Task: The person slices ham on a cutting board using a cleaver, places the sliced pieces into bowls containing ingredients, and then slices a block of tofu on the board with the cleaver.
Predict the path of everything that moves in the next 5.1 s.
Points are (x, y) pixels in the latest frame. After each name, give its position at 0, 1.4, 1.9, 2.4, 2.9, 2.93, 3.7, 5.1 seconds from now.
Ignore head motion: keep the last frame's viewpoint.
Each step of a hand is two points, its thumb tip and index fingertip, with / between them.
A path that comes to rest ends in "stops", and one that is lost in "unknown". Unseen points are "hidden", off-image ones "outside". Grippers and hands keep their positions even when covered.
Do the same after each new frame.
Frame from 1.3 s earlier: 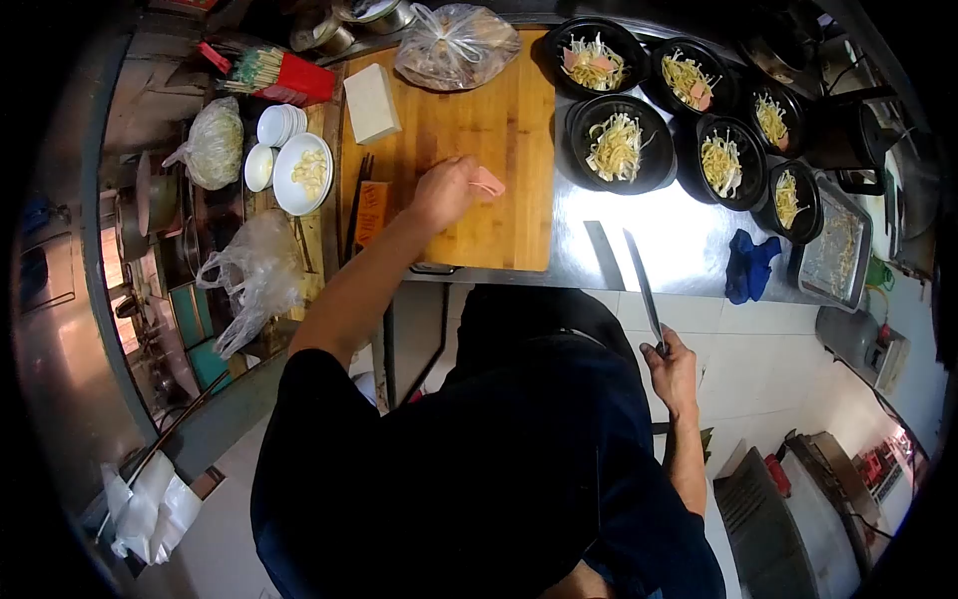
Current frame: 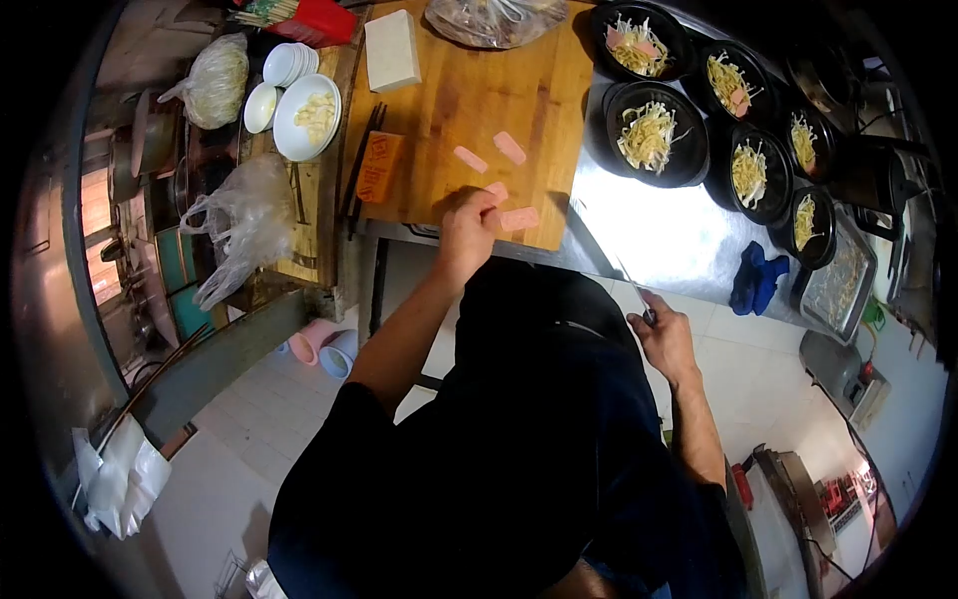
steel cleaver: (623, 273) (549, 250) (531, 236) (618, 226) (644, 258) (644, 259) (673, 278) (628, 276)
pink ham piece: (516, 219) (526, 218) (528, 216) (525, 216) (525, 211) (526, 212) (638, 137) (638, 137)
pink ham piece: (495, 192) (495, 192) (495, 192) (495, 192) (495, 192) (495, 192) hidden (532, 212)
left hand: (497, 213)/(496, 201) (508, 253)/(517, 225) (512, 255)/(518, 226) (510, 228)/(507, 209) (528, 220)/(523, 212) (527, 218)/(523, 210) (624, 119)/(606, 110) (516, 217)/(515, 199)
right hand: (632, 318)/(641, 294) (593, 307)/(598, 280) (588, 295)/(585, 268) (621, 297)/(634, 278) (639, 322)/(651, 307) (640, 322)/(652, 307) (657, 340)/(671, 325) (636, 318)/(646, 294)

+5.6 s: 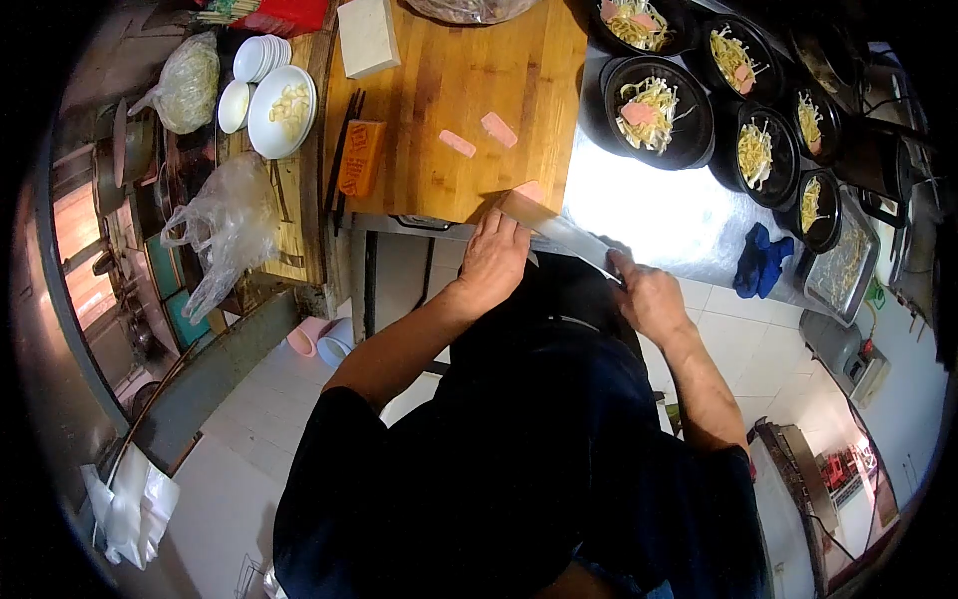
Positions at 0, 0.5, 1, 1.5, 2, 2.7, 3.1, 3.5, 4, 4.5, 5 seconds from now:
steel cleaver: (558, 231) (558, 226) (559, 223) (585, 203) (663, 252) (686, 298) (692, 305) (681, 301) (638, 253) (596, 252) (612, 272)
pink ham piece: (525, 193) (527, 192) (526, 192) (525, 194) (532, 196) (535, 191) (683, 180) (740, 138) stops
narrow pink ham slice: (457, 142) (457, 142) (457, 142) (457, 142) (457, 142) (457, 142) (457, 142) (457, 142) (461, 146) (466, 151) (500, 150)
left hand: (517, 245)/(522, 217) (523, 240)/(526, 211) (523, 239)/(528, 206) (516, 228)/(510, 198) (529, 212)/(525, 201) (558, 198)/(544, 187) (724, 201)/(712, 187) (547, 73)/(539, 66) (475, 124)/(475, 115) (447, 142)/(449, 135) (491, 145)/(490, 135)
right hand: (616, 287)/(614, 255) (622, 276)/(618, 244) (627, 272)/(617, 237) (614, 266)/(616, 241) (662, 314)/(674, 295) (673, 342)/(686, 323) (674, 359)/(688, 344) (665, 356)/(677, 340) (640, 318)/(653, 295) (597, 319)/(611, 294) (600, 338)/(619, 317)

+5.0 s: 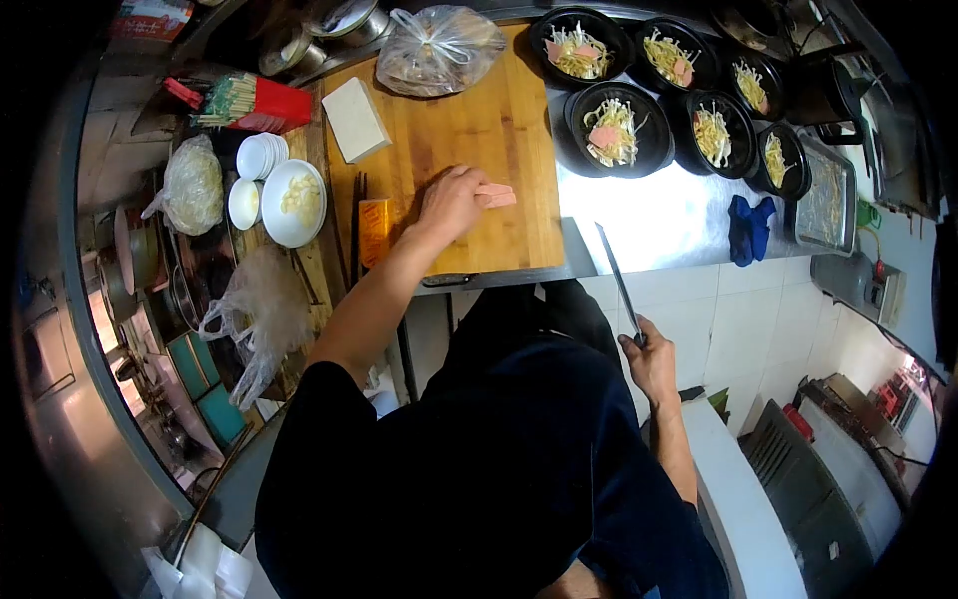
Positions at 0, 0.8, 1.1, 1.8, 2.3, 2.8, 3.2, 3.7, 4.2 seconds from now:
steel cleaver: (618, 280) (649, 312) (700, 326) (750, 337) (769, 299) (757, 260) (804, 304) (817, 296) (830, 321)
pink ham slice: (497, 190) (526, 206) (707, 194) (779, 170) stops
narrow pink ham slice: (495, 201) (524, 210) (707, 198) (789, 158) (782, 171) stops
blue cloth: (748, 229) (748, 229) (748, 229) (748, 229) (748, 229) (748, 229) (748, 227) (806, 307) (813, 295)
left hand: (487, 198)/(485, 190) (532, 213)/(526, 208) (713, 207)/(703, 195) (792, 155)/(784, 152) (745, 215)/(739, 197) (654, 278)/(642, 260) (749, 255)/(767, 241) (800, 314)/(819, 315) (834, 282)/(837, 300)
right hand: (623, 340)/(635, 318) (648, 357)/(660, 337) (691, 370)/(703, 354) (738, 376)/(742, 369) (764, 355)/(776, 336) (773, 311)/(783, 288) (789, 348)/(789, 337) (802, 350)/(802, 342) (815, 385)/(813, 367)

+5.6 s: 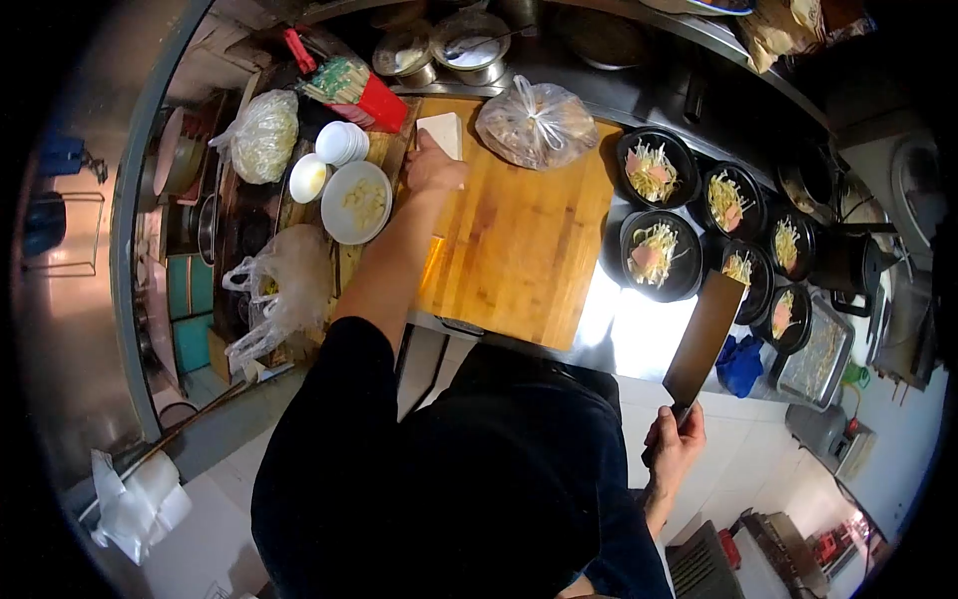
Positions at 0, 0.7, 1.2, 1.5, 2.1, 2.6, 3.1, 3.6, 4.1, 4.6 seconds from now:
steel cleaver: (704, 338) (695, 320) (678, 328) (661, 334) (576, 315) (537, 297) stops
white tofu block: (440, 138) (495, 295) (531, 289) (535, 288) (520, 283) stops
left hand: (463, 166)/(417, 134) (498, 281)/(500, 283) (509, 302)/(489, 284) (525, 294)/(564, 275) (525, 309)/(520, 262) (520, 314)/(521, 293) stops
right hand: (666, 409)/(676, 394) (675, 395)/(682, 373) (664, 401)/(673, 374) (646, 406)/(659, 382) (593, 374)/(606, 348) (575, 355)/(583, 326) stops

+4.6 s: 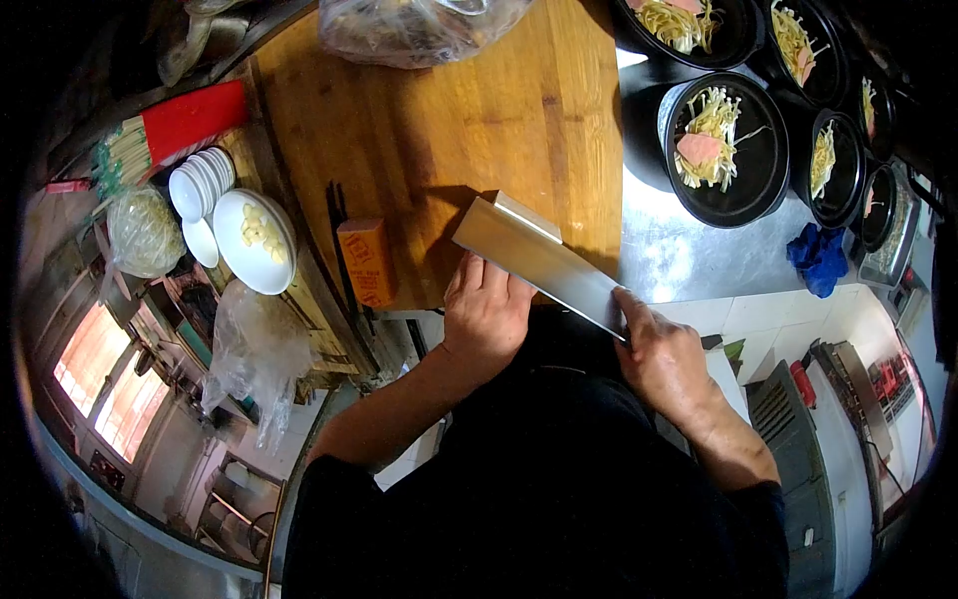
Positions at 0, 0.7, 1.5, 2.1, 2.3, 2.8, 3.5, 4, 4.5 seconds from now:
steel cleaver: (539, 264) (538, 265) (537, 266) (529, 258) (527, 254) (527, 252) (515, 242) (520, 234) (513, 211)
left hand: (531, 289)/(519, 259) (521, 284)/(517, 261) (520, 287)/(522, 262) (521, 285)/(522, 261) (526, 281)/(522, 259) (533, 284)/(523, 259) (532, 281)/(521, 256) (534, 273)/(525, 239) (529, 281)/(524, 232)
right hand: (623, 341)/(624, 286) (628, 336)/(624, 284) (634, 332)/(625, 284) (628, 323)/(617, 280) (624, 317)/(617, 277) (621, 308)/(613, 277) (609, 297)/(604, 264) (610, 289)/(605, 262) (590, 275)/(586, 246)

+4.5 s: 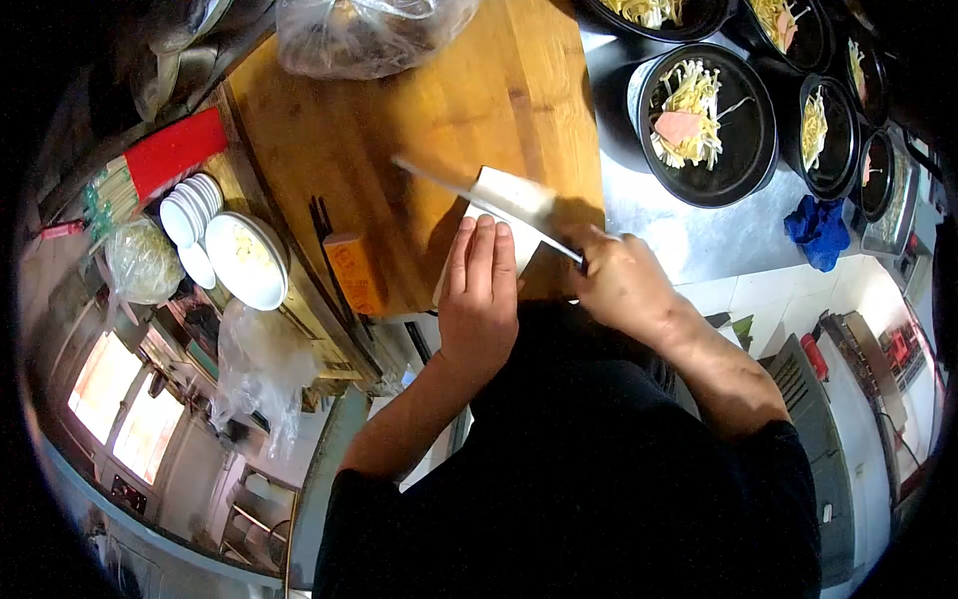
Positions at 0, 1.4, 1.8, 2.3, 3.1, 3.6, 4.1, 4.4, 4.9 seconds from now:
steel cleaver: (491, 208) (463, 212) (489, 231) (500, 260) (503, 256) (503, 255) (498, 251) (500, 249) (485, 239)
white tofu block: (491, 247) (481, 245) (475, 261) (484, 247) stops
thin white tofu slice: (516, 192) (515, 191) (535, 166) stops
left hand: (513, 277)/(502, 229) (514, 282)/(503, 238) (509, 277)/(497, 242) (501, 289)/(506, 261) (502, 284)/(503, 256) (502, 283)/(504, 258) (506, 281)/(501, 257) (511, 278)/(506, 250) (516, 280)/(509, 247)
right hand: (575, 267)/(569, 237) (571, 262)/(564, 239) (597, 291)/(588, 249) (602, 321)/(597, 273) (604, 320)/(598, 276) (602, 307)/(596, 273) (600, 300)/(592, 269) (600, 298)/(593, 275) (587, 302)/(581, 265)

